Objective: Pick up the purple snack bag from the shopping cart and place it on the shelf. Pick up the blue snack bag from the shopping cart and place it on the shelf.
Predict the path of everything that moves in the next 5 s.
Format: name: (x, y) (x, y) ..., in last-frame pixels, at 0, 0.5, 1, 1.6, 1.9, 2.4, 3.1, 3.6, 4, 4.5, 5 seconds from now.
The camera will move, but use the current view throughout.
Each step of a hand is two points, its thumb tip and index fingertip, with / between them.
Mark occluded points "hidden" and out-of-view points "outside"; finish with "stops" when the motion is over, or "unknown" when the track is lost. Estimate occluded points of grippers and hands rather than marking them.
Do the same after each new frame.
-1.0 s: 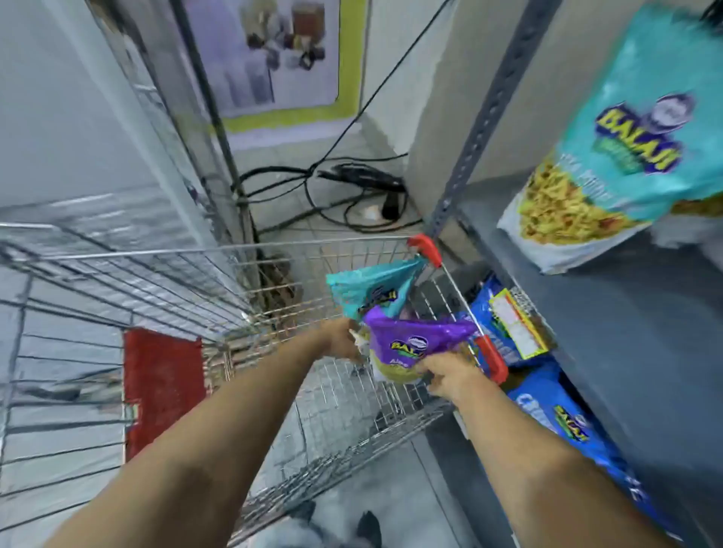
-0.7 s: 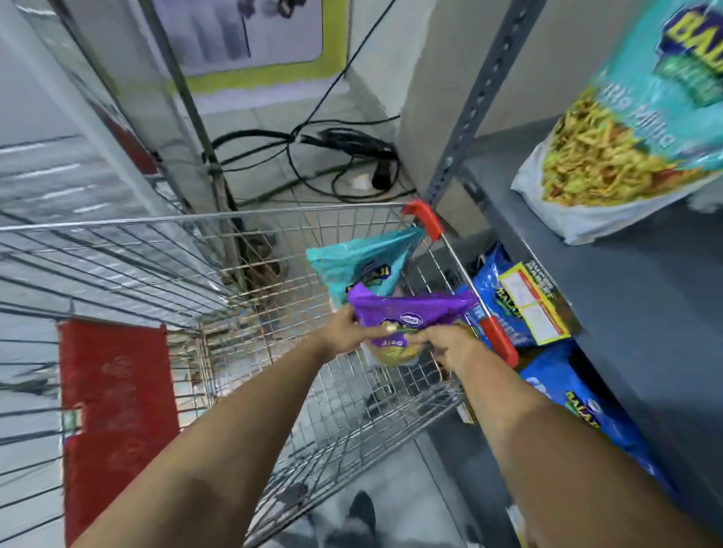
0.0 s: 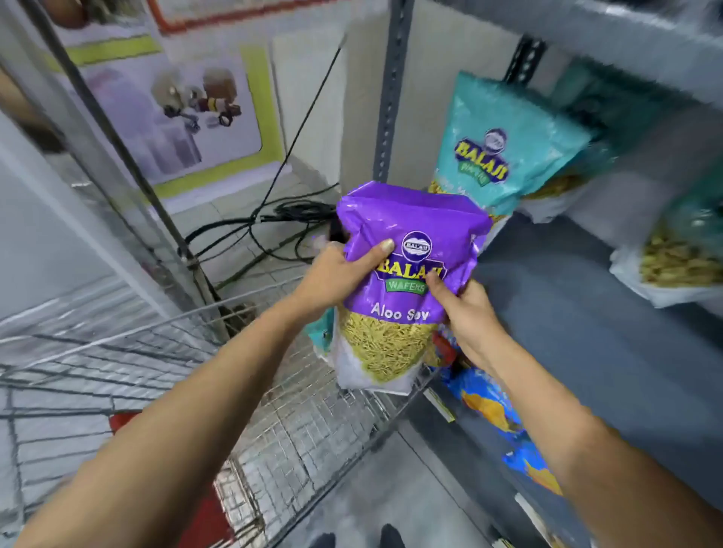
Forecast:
purple Balaji Aloo Sev bag: (399, 288) (688, 354) outside outside stops
teal Balaji Khatta Mitha bag: (322, 330) (322, 330) (322, 330) (322, 330) (322, 330) (332, 320) (361, 296) (614, 267) (662, 277) (655, 276) (646, 279)
left hand: (392, 247)/(383, 273) outside/(710, 336) outside (673, 353)/(658, 340) (378, 323)/(380, 327) (329, 338)/(306, 323) (344, 259)/(351, 261) (589, 217)/(599, 218) (644, 236)/(645, 236) (477, 261)/(421, 228) (473, 257)/(419, 212)
right hand: (425, 278)/(418, 269) outside outside outside (453, 334)/(476, 309) (345, 346)/(359, 318) (363, 289)/(378, 270) (605, 260)/(638, 246) (650, 273)/(682, 265) (568, 346)/(618, 317) (554, 346)/(616, 324)

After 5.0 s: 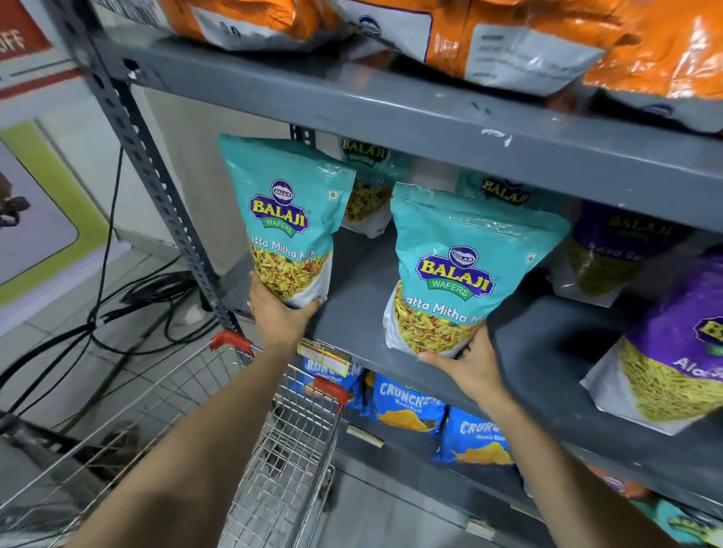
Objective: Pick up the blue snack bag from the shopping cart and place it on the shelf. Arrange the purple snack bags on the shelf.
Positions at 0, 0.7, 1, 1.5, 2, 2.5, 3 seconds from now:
purple Balaji Aloo Sev bag: (676, 353) (676, 353) (676, 353) (676, 353) (676, 342) (631, 335) (632, 334)
left hand: (323, 297)/(254, 271) (323, 305)/(258, 272) (318, 314)/(250, 290) (539, 399)/(529, 373) (664, 423)/(618, 362) (618, 419)/(586, 365) (628, 422)/(578, 352)
right hand: (416, 358)/(457, 311) (417, 354)/(460, 308) (420, 359)/(462, 312) (657, 433)/(666, 446) outside outside outside

